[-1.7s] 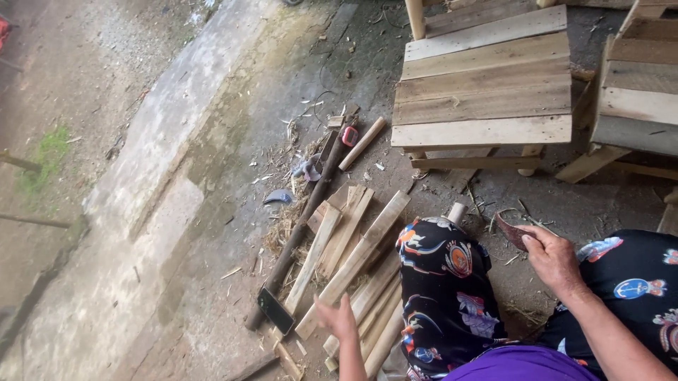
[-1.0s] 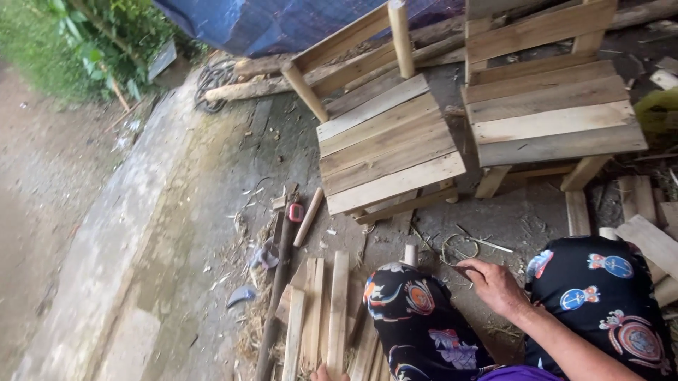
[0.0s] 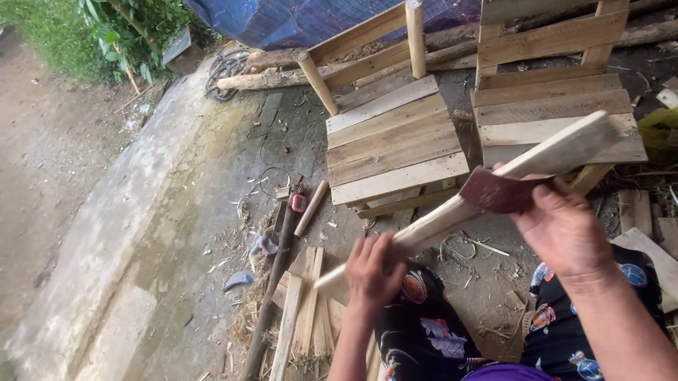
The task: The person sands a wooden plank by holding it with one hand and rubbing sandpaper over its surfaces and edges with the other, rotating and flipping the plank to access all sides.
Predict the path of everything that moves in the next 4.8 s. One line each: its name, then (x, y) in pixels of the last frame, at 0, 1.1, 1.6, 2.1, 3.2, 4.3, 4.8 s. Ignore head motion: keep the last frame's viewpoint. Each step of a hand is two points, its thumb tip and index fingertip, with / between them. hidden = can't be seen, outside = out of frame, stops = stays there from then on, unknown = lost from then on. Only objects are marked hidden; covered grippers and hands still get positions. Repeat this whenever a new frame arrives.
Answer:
piece of dark red sandpaper: (500, 193) (491, 191) (500, 247) (461, 173) (445, 194) (448, 177) (460, 176)
long wooden plank with a knot: (456, 210) (489, 197) (461, 217) (462, 213) hidden hidden (455, 210)
left hand: (402, 256)/(393, 230) (521, 201)/(487, 152) (474, 203)/(454, 178) (482, 211)/(468, 197) (468, 213)/(452, 192) (473, 217)/(463, 201) (472, 214)/(454, 196)
right hand: (539, 192)/(532, 176) (482, 211)/(477, 208) (511, 249)/(504, 243) (469, 204)/(452, 189) (453, 223)/(433, 215) (452, 211)/(438, 200) (468, 206)/(452, 194)

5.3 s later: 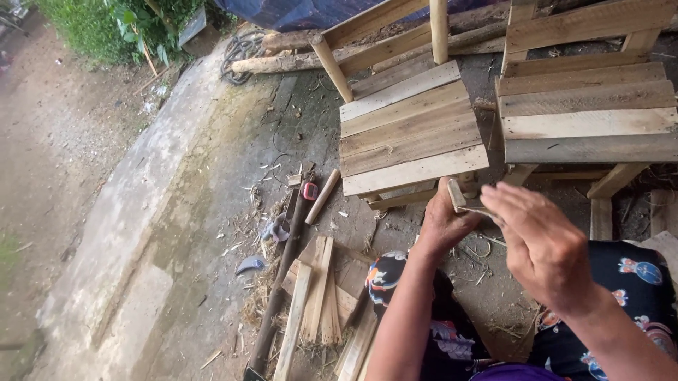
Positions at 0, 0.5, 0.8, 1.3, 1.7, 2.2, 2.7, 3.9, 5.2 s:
piece of dark red sandpaper: (482, 213) (470, 174) (488, 223) (486, 214) (491, 204) (567, 202) (454, 172) (384, 170) (422, 151)
long wooden plank with a knot: (458, 198) (457, 198) (457, 199) (464, 193) (443, 211) (413, 218) (373, 184) (375, 191) (388, 181)
left hand: (476, 210)/(465, 189) (469, 200)/(474, 193) (474, 207)/(462, 189) (483, 204)/(467, 191) (438, 199)/(431, 180) (317, 212)/(347, 209) (275, 231)/(295, 217) (292, 235)/(314, 226) (320, 230)/(326, 219)
right hand: (498, 213)/(483, 201) (475, 207)/(456, 196) (506, 255)/(486, 242) (494, 250)/(474, 235) (507, 223)/(498, 204) (581, 216)/(577, 197) (467, 190)/(455, 177) (391, 202)/(373, 192) (424, 172)/(415, 158)

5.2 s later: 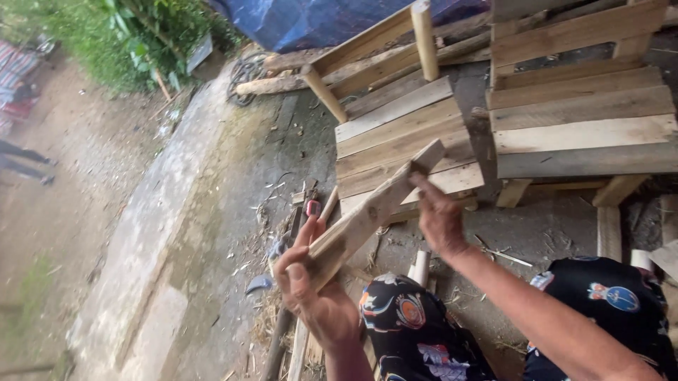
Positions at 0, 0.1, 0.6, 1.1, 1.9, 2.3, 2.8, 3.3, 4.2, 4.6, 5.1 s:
piece of dark red sandpaper: (417, 173) (393, 182) (411, 159) (442, 145) (430, 142) (446, 145) (417, 159) (433, 160) (337, 231) (420, 169) (403, 185)
long wooden plank with a knot: (369, 215) (377, 212) (385, 202) (378, 206) (374, 208) (378, 208) (376, 206) (373, 208) (384, 208) (381, 219) (384, 219)
left hand: (301, 266)/(307, 255) (307, 265)/(314, 253) (311, 261)/(320, 248) (302, 268)/(314, 255) (296, 269)/(310, 258) (292, 270)/(307, 259) (292, 264)/(303, 251) (291, 262)/(302, 250) (294, 276)/(308, 260) (302, 283)/(313, 268) (306, 275)/(311, 279)
right hand: (419, 193)/(410, 179) (402, 211)/(392, 194) (420, 183)/(408, 172) (439, 165)/(434, 150) (435, 155)/(428, 145) (444, 158)/(437, 152) (422, 182)/(412, 171) (430, 179)/(425, 169) (359, 255)/(345, 243) (428, 194)/(415, 182) (420, 210)/(404, 202)

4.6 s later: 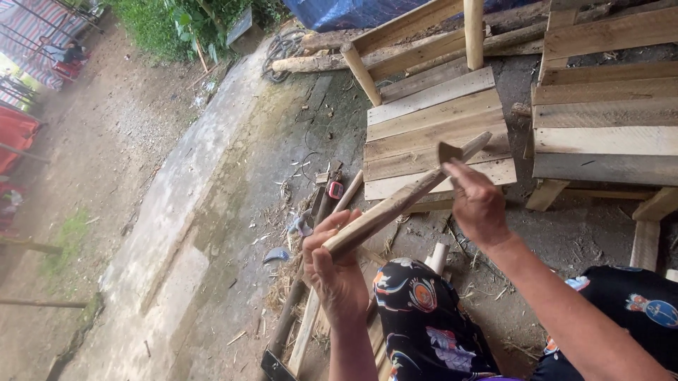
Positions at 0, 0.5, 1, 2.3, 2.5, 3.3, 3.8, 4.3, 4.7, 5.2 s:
piece of dark red sandpaper: (449, 156) (429, 170) (363, 229) (457, 159) (492, 146) (490, 143) (393, 199) (464, 138) (441, 156) (447, 143)
long wooden plank with a knot: (406, 197) (408, 199) (412, 205) (409, 216) (407, 215) (408, 220) (392, 218) (397, 222) (386, 224) (383, 228)
left hand: (322, 251)/(333, 239) (326, 245)/(330, 250) (325, 250)/(303, 221) (343, 266)/(299, 212) (336, 262)/(308, 222) (351, 284)/(338, 259) (364, 295)/(345, 252) (361, 315)/(346, 272) (346, 310)/(330, 272) (342, 318)/(331, 276)
right hand: (454, 182)/(442, 168) (444, 196)/(429, 187) (397, 255)/(371, 242) (471, 166)/(464, 170) (497, 157)/(489, 155) (490, 157)/(485, 156) (422, 213)/(398, 210) (472, 151)/(461, 147) (447, 170)/(437, 162) (455, 159)/(446, 155)

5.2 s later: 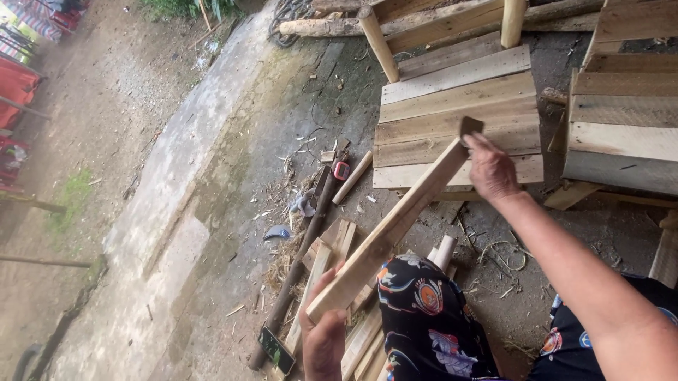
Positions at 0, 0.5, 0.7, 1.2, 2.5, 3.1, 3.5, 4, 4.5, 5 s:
piece of dark red sandpaper: (470, 129) (468, 140) (452, 156) (434, 175) (479, 139) (348, 260) (423, 189) (478, 141) (472, 145) (468, 149)
long wooden plank with a knot: (394, 224) (393, 232) (394, 231) (395, 229) (396, 225) (401, 227) (404, 234) (397, 238) (365, 237) (345, 266)
left hand: (346, 318)/(336, 272) (332, 316)/(326, 279) (329, 310)/(324, 279) (297, 294)/(321, 272) (314, 296)/(325, 266) (341, 314)/(342, 287) (344, 314)/(341, 284) (338, 311)/(337, 283) (291, 333)/(298, 317) (330, 341)/(330, 329)
right hand: (477, 147)/(468, 142) (468, 153)/(463, 152) (457, 169)/(447, 170) (444, 193)/(427, 185) (480, 152)/(472, 152) (377, 285)/(354, 275) (447, 203)/(419, 198) (475, 157)/(470, 154) (490, 158)/(478, 155) (486, 158)/(477, 152)

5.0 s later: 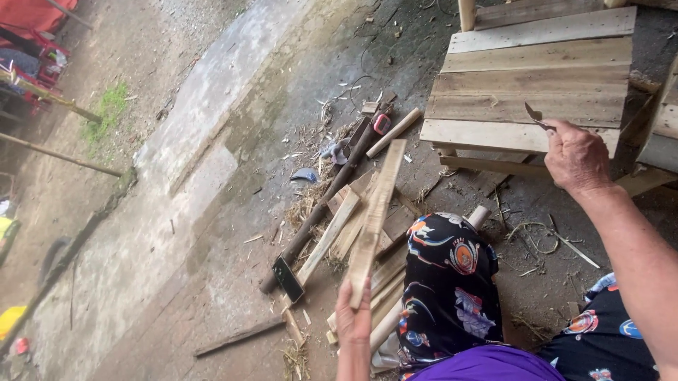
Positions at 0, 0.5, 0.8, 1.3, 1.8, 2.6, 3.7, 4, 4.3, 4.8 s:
piece of dark red sandpaper: (537, 116) (541, 119) (542, 119) (540, 125) (551, 129) (599, 138) (586, 157) (605, 154) (616, 151) (625, 146)
long wooden plank with a knot: (376, 217) (419, 213) (409, 206) (396, 197) (404, 201) (404, 201) (404, 201) (404, 201) (404, 201) hidden
pale wooden plank: (323, 243) (323, 243) (323, 243) (323, 243) (323, 243) (333, 244) (305, 254) (649, 137) outside outside
left hand: (354, 283)/(352, 274) (405, 282)/(399, 267) (386, 255)/(386, 243) (366, 238)/(351, 234) (352, 230)/(332, 220) (357, 221)/(343, 213) (299, 261)/(270, 244) (396, 143)/(365, 136) (476, 109)/(449, 103) (454, 168)/(412, 125)
right hand: (555, 129)/(545, 122) (559, 133)/(550, 125) (562, 133)/(554, 127) (561, 136)/(553, 129) (571, 137)/(564, 139) (632, 135)/(627, 115) (621, 156)/(616, 148) (639, 156)/(634, 145) (652, 156)/(647, 150) (654, 152)/(648, 135)

